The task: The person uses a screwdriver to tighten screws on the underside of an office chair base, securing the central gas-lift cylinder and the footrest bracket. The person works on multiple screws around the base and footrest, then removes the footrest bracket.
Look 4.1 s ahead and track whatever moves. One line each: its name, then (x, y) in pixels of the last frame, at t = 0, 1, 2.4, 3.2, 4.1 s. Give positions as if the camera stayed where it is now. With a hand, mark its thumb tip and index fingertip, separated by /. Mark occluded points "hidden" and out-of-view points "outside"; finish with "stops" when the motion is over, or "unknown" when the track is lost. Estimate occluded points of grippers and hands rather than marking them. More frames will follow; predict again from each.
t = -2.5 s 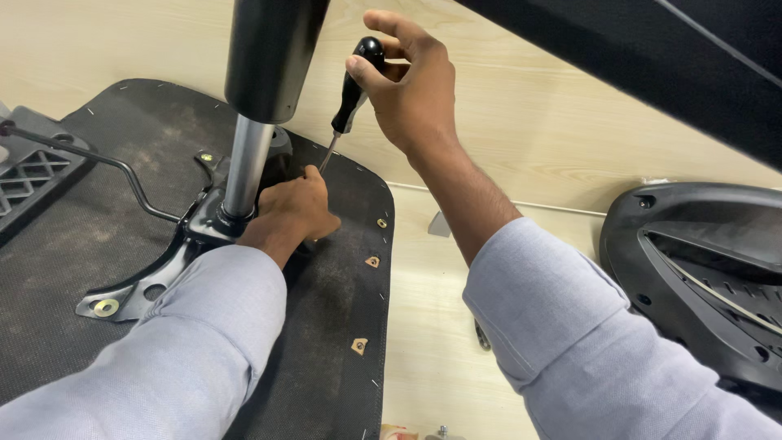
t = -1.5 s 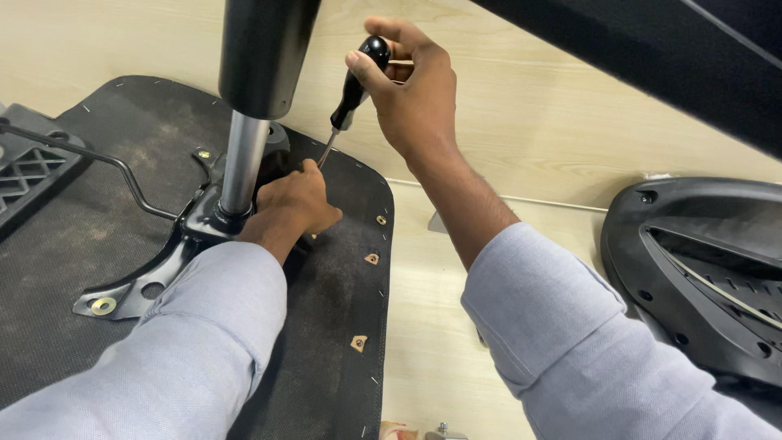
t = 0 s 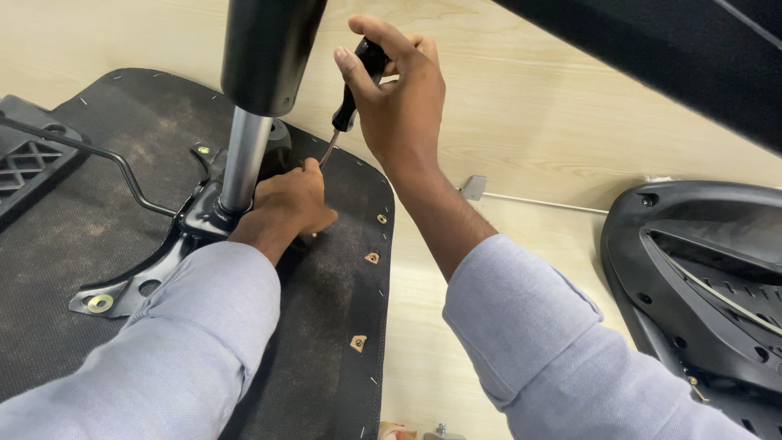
right hand: (341, 57)/(358, 24) (380, 65)/(392, 19) (362, 57)/(386, 20) (365, 62)/(375, 25) (357, 59)/(366, 11)

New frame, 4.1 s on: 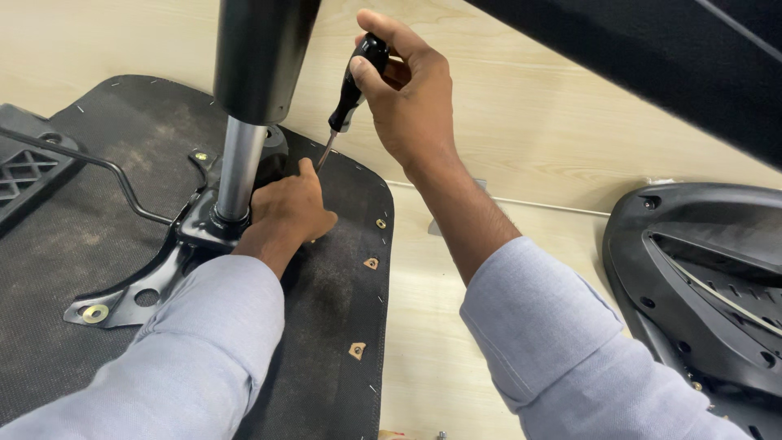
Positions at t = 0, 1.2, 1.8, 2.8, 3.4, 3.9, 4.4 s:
left hand: (324, 219)/(302, 181) (324, 223)/(301, 169) (323, 223)/(300, 161) (326, 216)/(285, 158) (327, 222)/(292, 160) (325, 223)/(296, 155) (324, 224)/(292, 168)
right hand: (355, 63)/(365, 15) (343, 73)/(369, 17) (355, 67)/(373, 22) (374, 76)/(385, 20) (361, 75)/(371, 41) (336, 68)/(345, 47) (335, 79)/(357, 27)

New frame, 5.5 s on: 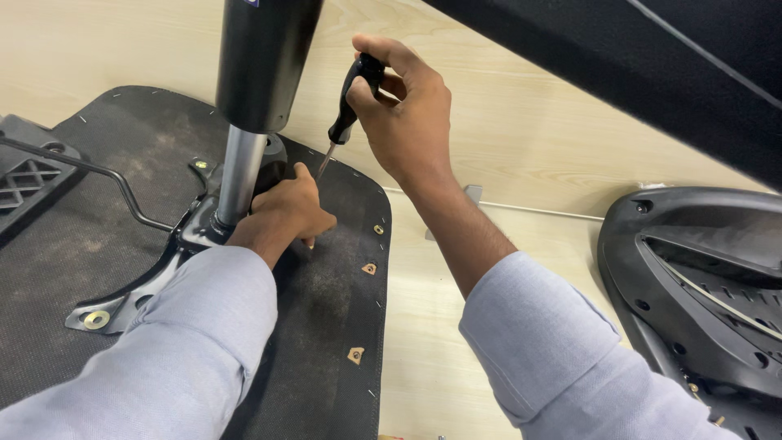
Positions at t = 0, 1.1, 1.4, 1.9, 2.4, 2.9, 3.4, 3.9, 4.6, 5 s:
left hand: (316, 226)/(289, 164) (326, 225)/(294, 169) (324, 224)/(295, 160) (320, 227)/(292, 165) (325, 222)/(298, 184) (319, 228)/(296, 180) (337, 221)/(298, 156) (321, 219)/(300, 181) (327, 223)/(293, 168) (330, 217)/(291, 161)
right hand: (358, 82)/(360, 38) (340, 82)/(360, 33) (344, 80)/(350, 35) (351, 84)/(358, 30) (336, 81)/(350, 26) (335, 77)/(351, 38) (320, 71)/(335, 34) (322, 85)/(331, 43) (334, 79)/(349, 24) (323, 90)/(333, 43)

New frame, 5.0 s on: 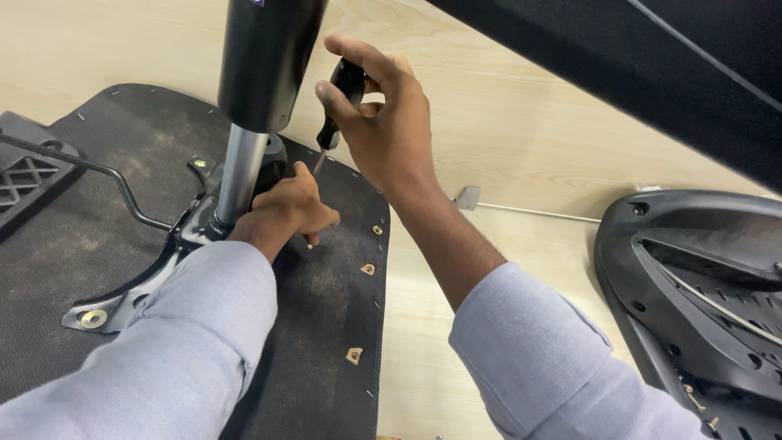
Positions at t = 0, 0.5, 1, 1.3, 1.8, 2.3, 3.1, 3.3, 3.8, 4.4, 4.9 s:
black-handled screwdriver: (332, 123) (331, 122) (347, 121) (342, 126) (345, 124) (353, 127) (350, 126) (347, 128) (351, 130) stops
left hand: (329, 219)/(291, 163) (326, 219)/(287, 160) (327, 221)/(288, 163) (324, 223)/(288, 161) (324, 222)/(289, 160) (330, 226)/(294, 163) (329, 225)/(297, 164) (336, 223)/(302, 167) (330, 229)/(300, 167) (327, 229)/(295, 167) (328, 228)/(305, 179)
right hand: (324, 93)/(334, 46) (323, 85)/(332, 35) (357, 90)/(364, 37) (334, 87)/(353, 48) (348, 94)/(362, 40) (362, 102)/(375, 45) (359, 98)/(370, 50) (337, 99)/(362, 55) (364, 101)/(374, 38) (366, 98)/(378, 41) (368, 98)/(374, 44)

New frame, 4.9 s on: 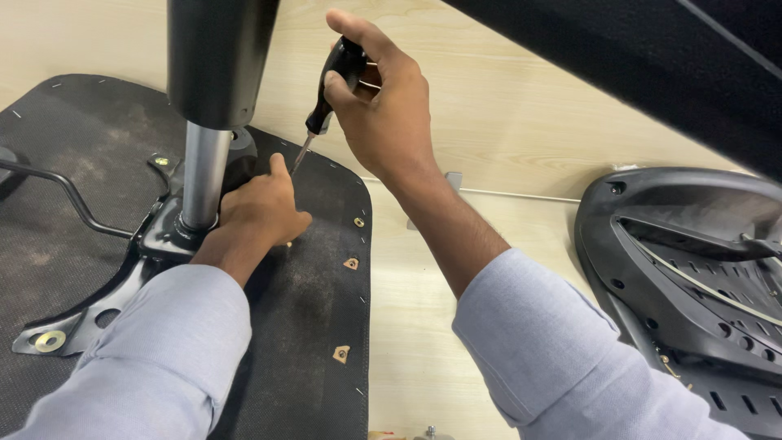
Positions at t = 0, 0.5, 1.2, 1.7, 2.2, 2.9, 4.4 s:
black-handled screwdriver: (321, 110) (326, 111) (314, 109) (302, 111) (297, 113) (311, 108) (308, 97)
left hand: (302, 219)/(273, 168) (300, 223)/(268, 155) (306, 220)/(267, 156) (308, 221)/(271, 158) (309, 218)/(278, 182) stops
right hand: (333, 78)/(335, 18) (327, 74)/(341, 23) (313, 70)/(334, 23) (296, 71)/(312, 22) (282, 71)/(292, 23) (316, 75)/(316, 11) (314, 53)/outside

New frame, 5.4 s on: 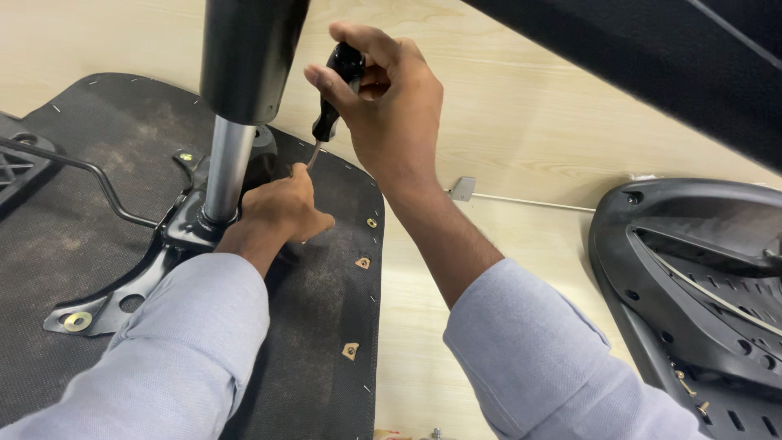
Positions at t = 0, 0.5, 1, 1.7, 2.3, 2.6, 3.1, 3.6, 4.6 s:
left hand: (323, 222)/(294, 184) (326, 209)/(298, 169) (326, 206)/(302, 168) (328, 209)/(300, 173) (330, 211)/(296, 170) (329, 211)/(298, 168) stops
right hand: (312, 76)/(341, 29) (312, 70)/(329, 43) (329, 60)/(334, 4) (299, 70)/(317, 34) (317, 76)/(320, 24) (317, 76)/(329, 27) (312, 78)/(329, 33) (329, 81)/(331, 24) (335, 78)/(361, 21)

